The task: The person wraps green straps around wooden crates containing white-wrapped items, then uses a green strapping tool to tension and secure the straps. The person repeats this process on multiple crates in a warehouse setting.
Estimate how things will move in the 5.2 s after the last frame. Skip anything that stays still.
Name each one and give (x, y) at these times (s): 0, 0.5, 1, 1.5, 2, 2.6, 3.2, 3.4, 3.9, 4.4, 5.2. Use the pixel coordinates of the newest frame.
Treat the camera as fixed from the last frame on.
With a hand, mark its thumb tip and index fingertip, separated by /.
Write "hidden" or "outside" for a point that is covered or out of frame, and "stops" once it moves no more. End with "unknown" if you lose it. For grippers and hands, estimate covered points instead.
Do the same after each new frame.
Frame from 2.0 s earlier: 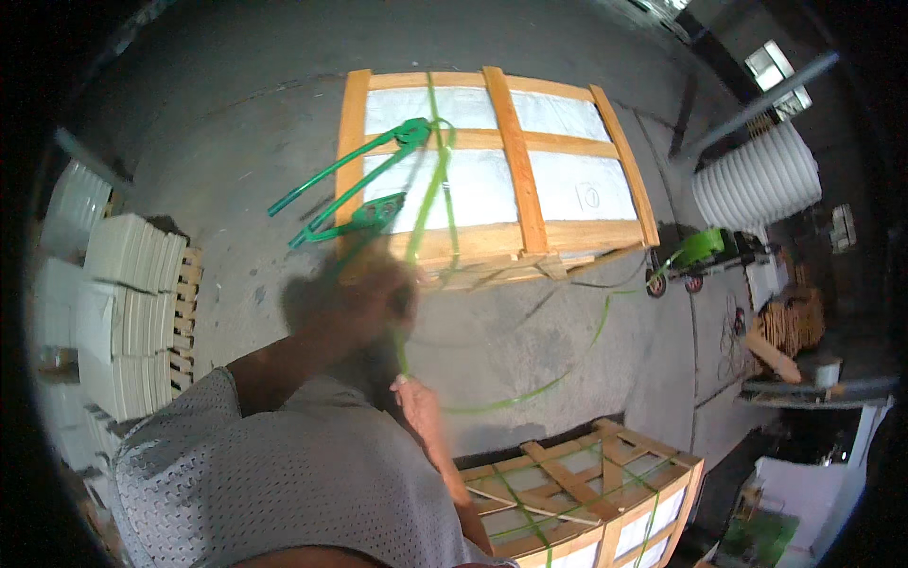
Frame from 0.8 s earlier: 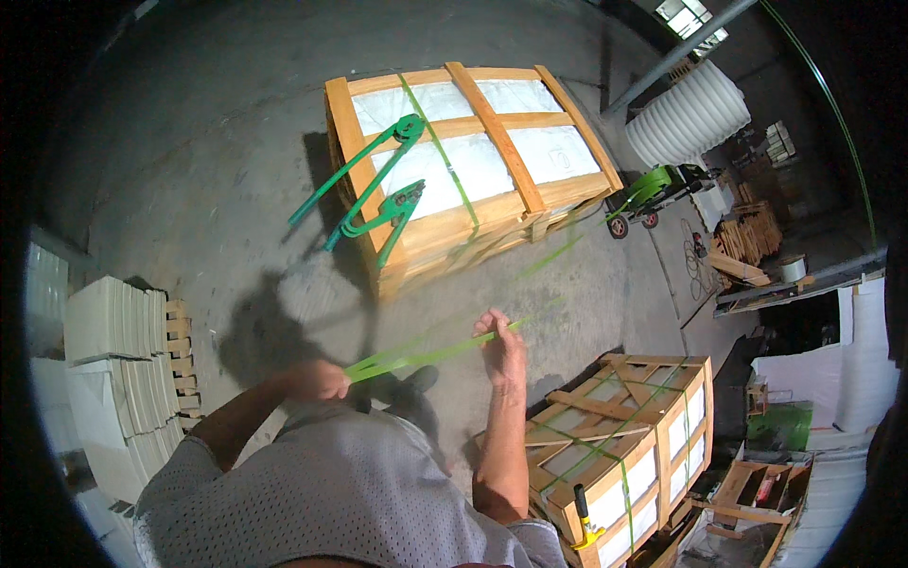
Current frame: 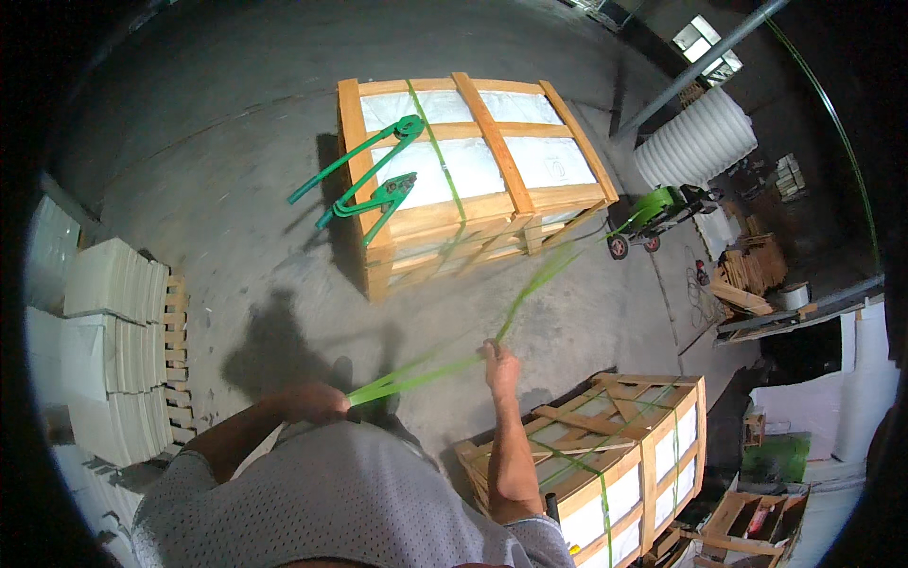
long green plastic strap: (418, 378) (357, 405) (270, 384) (200, 402) (221, 386) (207, 411) (192, 396) (138, 419) (170, 440) (200, 321) (179, 242)
left hand: (342, 414)/(334, 419) (250, 369)/(259, 398) (173, 351)/(184, 346) (132, 376)/(139, 394) (130, 365)/(140, 361) (127, 375)/(134, 389) (65, 382)/(74, 392) (49, 385)/(60, 394) (149, 426)/(152, 431) (193, 376)/(196, 375) (118, 313)/(125, 331)
right hand: (486, 346)/(491, 342) (419, 382)/(424, 376) (358, 407)/(376, 410) (267, 421)/(272, 408) (351, 406)/(370, 409) (293, 408)/(302, 402) (267, 450)/(290, 446) (186, 461)/(202, 453) (146, 371)/(144, 362) (208, 276)/(213, 280) (267, 144)/(270, 145)

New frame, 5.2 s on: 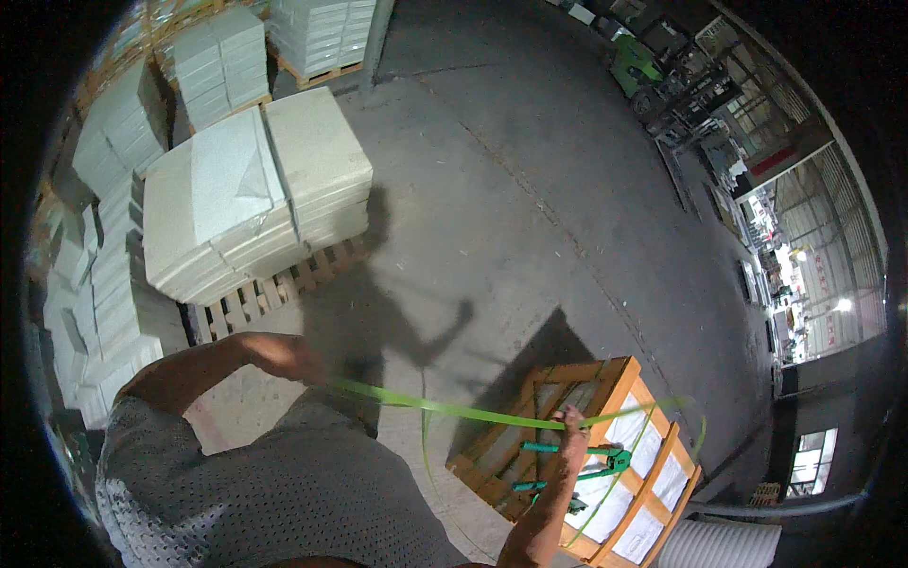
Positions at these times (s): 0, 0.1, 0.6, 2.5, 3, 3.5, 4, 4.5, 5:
long green plastic strap: (447, 409) (459, 389) (525, 326) (630, 231) (616, 259) (650, 289) (643, 317) (648, 340) (681, 299)
left hand: (321, 375)/(306, 383) (309, 330)/(298, 337) (377, 221)/(356, 228) (658, 186)/(658, 187) (686, 224)/(684, 226) (685, 269)/(682, 267) (678, 273)/(675, 273) (674, 293)/(671, 291) (704, 280)/(697, 275)
right hand: (575, 416)/(573, 412) (615, 419)/(610, 412) (670, 422)/(665, 423) (644, 331)/(633, 334) (490, 351)/(481, 356) (587, 469)/(578, 466) (593, 512)/(592, 522) (622, 550)/(621, 556) (618, 361)/(612, 369)

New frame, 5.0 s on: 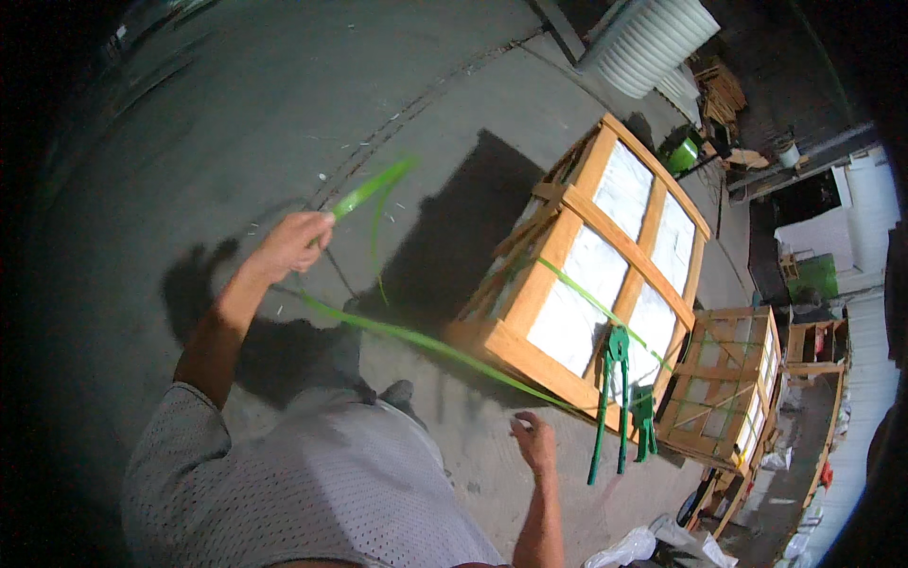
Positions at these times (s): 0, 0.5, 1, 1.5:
long green plastic strap: (404, 335) (347, 192) (364, 191) (447, 145)
left hand: (327, 217)/(319, 242) (275, 211)/(254, 225) (292, 191)/(275, 204) (378, 155)/(371, 172)
right hand: (514, 424)/(519, 418) (431, 160)/(424, 158) (436, 189)/(435, 194) (507, 130)/(500, 133)

